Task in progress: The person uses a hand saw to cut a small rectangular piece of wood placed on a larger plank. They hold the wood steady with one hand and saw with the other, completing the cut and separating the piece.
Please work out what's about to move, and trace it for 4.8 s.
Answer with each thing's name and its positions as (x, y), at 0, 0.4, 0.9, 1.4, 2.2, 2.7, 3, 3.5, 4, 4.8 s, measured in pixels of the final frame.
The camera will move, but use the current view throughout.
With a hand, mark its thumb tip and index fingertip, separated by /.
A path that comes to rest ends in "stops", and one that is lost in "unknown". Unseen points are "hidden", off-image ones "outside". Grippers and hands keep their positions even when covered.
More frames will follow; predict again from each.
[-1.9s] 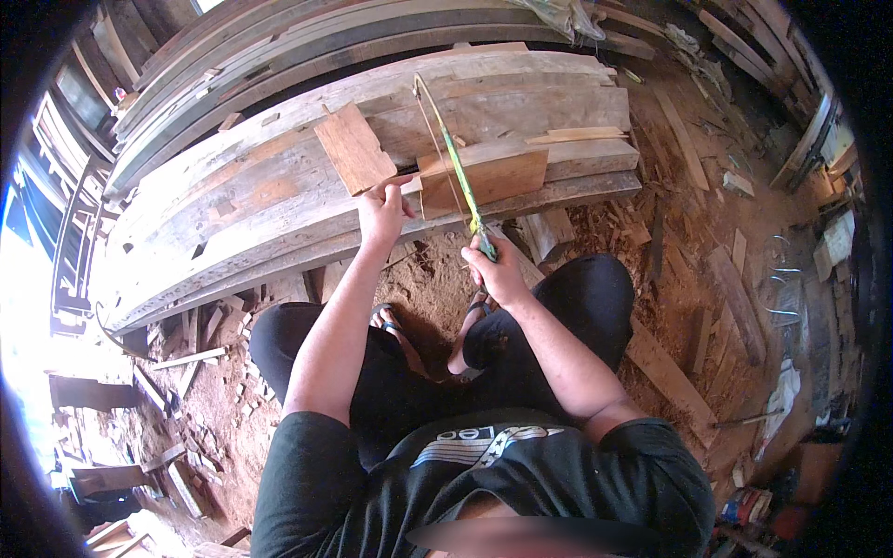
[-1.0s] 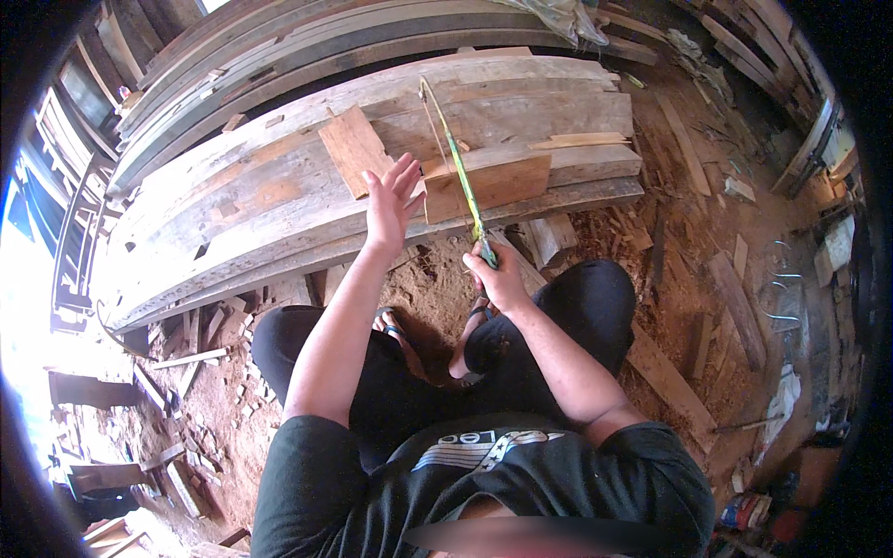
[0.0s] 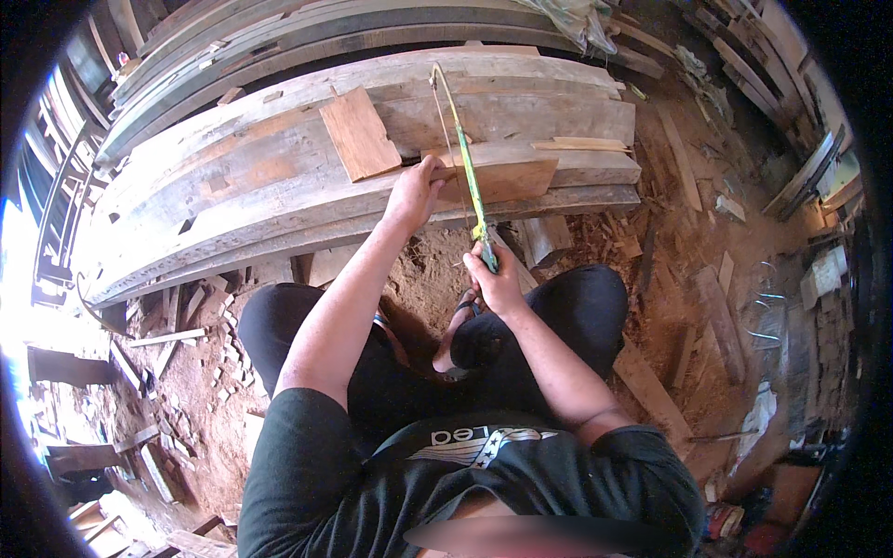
yellow-green hacksaw: (466, 162) (469, 160) (472, 160) (473, 169) (473, 175) (473, 163) (471, 162) (484, 167) (477, 169) (485, 181)
left hand: (443, 181)/(437, 167) (443, 188)/(441, 172) (444, 188)/(440, 171) (441, 184)/(437, 172) (443, 192)/(447, 179) stops
right hand: (464, 255)/(472, 268) (472, 250)/(479, 256) (484, 244)/(490, 250) (479, 268)/(487, 281) (484, 274)/(490, 281) (477, 253)/(484, 258) (478, 251)/(485, 256) (488, 253)/(495, 262) (481, 249)/(489, 263) (494, 279)/(499, 286)

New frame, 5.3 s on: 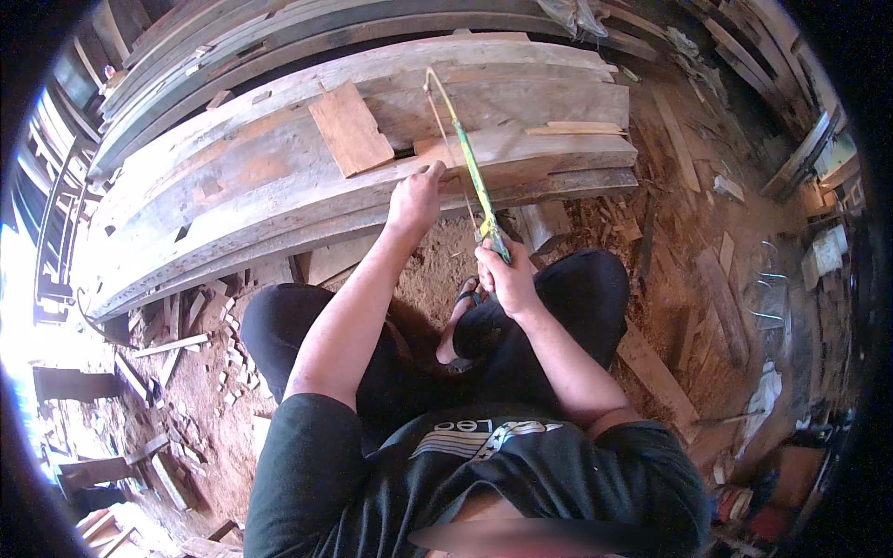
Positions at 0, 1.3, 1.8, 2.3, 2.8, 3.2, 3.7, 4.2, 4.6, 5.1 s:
yellow-green hacksaw: (470, 159) (467, 162) (460, 151) (472, 156) (485, 155) (515, 134) (510, 138) (500, 139) (492, 136) (486, 138)
long brown wooden board: (495, 173) (494, 175) (494, 173) (495, 173) (486, 175) (478, 162) (474, 167) (465, 167) stops
small pale cigarette-like stick: hidden hidden hidden hidden (427, 179) (432, 151) (421, 156) (408, 158) (402, 160) (399, 162)
left hand: (431, 189)/(437, 176) (434, 187)/(432, 178) (435, 184)/(431, 174) (438, 185)/(432, 170) (430, 192)/(423, 183) (422, 168)/(417, 160) (423, 171)/(413, 161) (415, 173)/(402, 164) stops
right hand: (477, 251)/(482, 257) (475, 244)/(483, 255) (473, 240)/(482, 253) (489, 259)/(493, 264) (511, 267)/(513, 278) (565, 259)/(547, 278) (568, 256)/(548, 277) (554, 255)/(527, 275) (541, 262)/(522, 282) (531, 268)/(516, 288)

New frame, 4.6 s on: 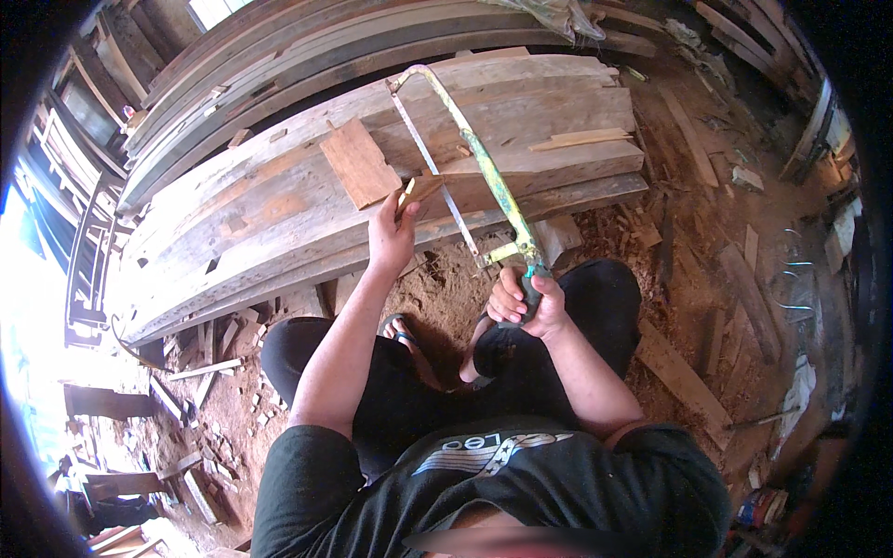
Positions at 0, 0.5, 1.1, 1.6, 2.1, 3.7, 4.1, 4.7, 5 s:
yellow-green hacksaw: (483, 160) (477, 163) (474, 167) (449, 195) (446, 201) stops
long brown wooden board: (465, 191) (462, 192) (461, 193) (478, 201) stops
small pale cigarette-like stick: (407, 190) (405, 192) (405, 193) (413, 214) hidden hidden hidden hidden hidden
left hand: (417, 202)/(407, 194) (414, 203)/(404, 190) (413, 205)/(400, 193) (424, 225)/(411, 219) (321, 329)/(313, 319) unknown
right hand: (540, 278)/(526, 299) (530, 285)/(521, 305) (521, 288)/(516, 309) (476, 295)/(485, 304) (470, 294)/(479, 307) (462, 297)/(474, 310) stops

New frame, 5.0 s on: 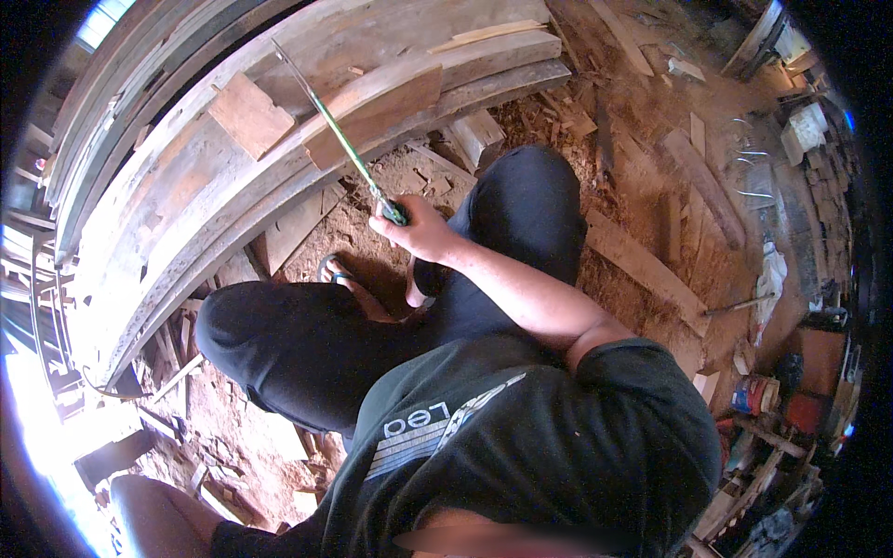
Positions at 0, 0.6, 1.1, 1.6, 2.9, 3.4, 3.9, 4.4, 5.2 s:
yellow-green hacksaw: (335, 128) (335, 128) (338, 123) (340, 123) (338, 112) (339, 116) (337, 119) (329, 121) (335, 103)
right hand: (371, 224)/(386, 232) (369, 224)/(384, 232) (376, 214)/(380, 219) (389, 208)/(398, 220) (390, 190)/(397, 207) (390, 200)/(394, 211) (387, 204)/(394, 216) (392, 203)/(402, 213) (403, 204)/(407, 213)

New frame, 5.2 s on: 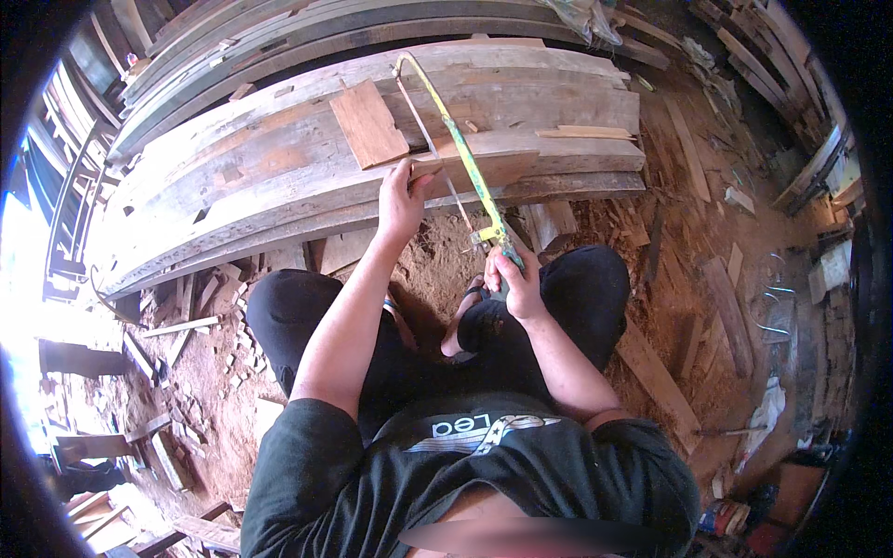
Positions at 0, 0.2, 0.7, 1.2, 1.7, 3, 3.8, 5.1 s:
yellow-green hacksaw: (465, 152) (445, 174) (452, 167) (449, 162) (454, 163) (456, 161) (463, 156) (446, 162)
left hand: (425, 178)/(415, 166) (429, 191)/(419, 182) (429, 187)/(421, 180) (428, 186)/(422, 178) (427, 193)/(425, 176) (419, 178)/(418, 183) (416, 171)/(416, 179) (417, 175)/(419, 191)
right hand: (492, 261)/(490, 269) (473, 265)/(481, 276) (470, 254)/(474, 270) (464, 235)/(472, 257) (470, 249)/(476, 269) (472, 242)/(479, 253) (468, 249)/(475, 260) (460, 255)/(466, 260)

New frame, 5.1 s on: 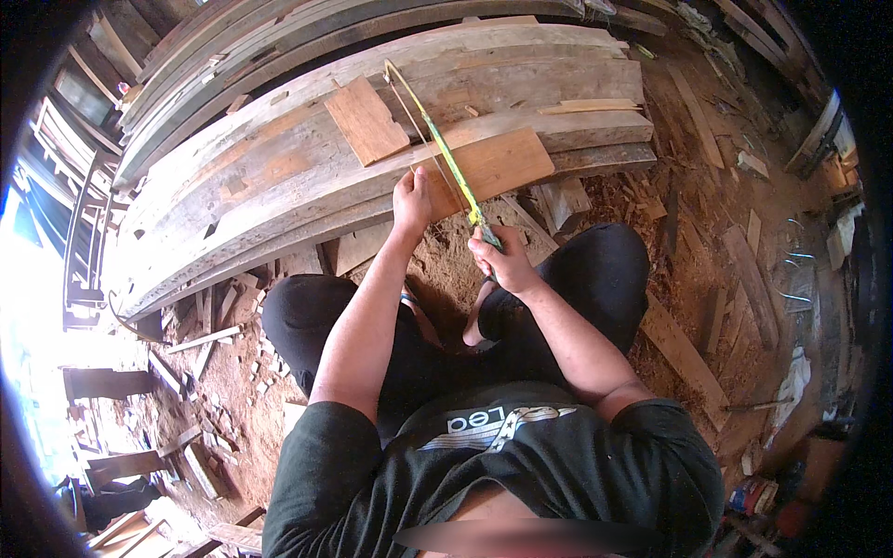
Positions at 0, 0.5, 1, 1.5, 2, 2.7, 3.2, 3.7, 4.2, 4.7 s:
yellow-green hacksaw: (445, 151) (452, 147) (508, 94) stops
long brown wooden board: (486, 170) (487, 171) (461, 152) (413, 118) (406, 110) (411, 103) (424, 101) (430, 102) (439, 105) (440, 103)
left hand: (420, 167)/(425, 182) (422, 167)/(426, 178) (409, 157)/(415, 160) (414, 168)/(408, 153) (433, 176)/(417, 155) (422, 171)/(413, 149) (437, 177)/(425, 151) (444, 182)/(429, 155) (450, 185)/(436, 156) (440, 178)/(430, 156)
right hand: (470, 244)/(477, 249) (474, 237)/(480, 248) (518, 178)/(528, 195) (510, 166)/(533, 147) (461, 187)/(463, 140) (466, 200)/(459, 177) (462, 189)/(459, 147) (452, 199)/(449, 154) (451, 204)/(444, 162) (479, 173)/(480, 136)

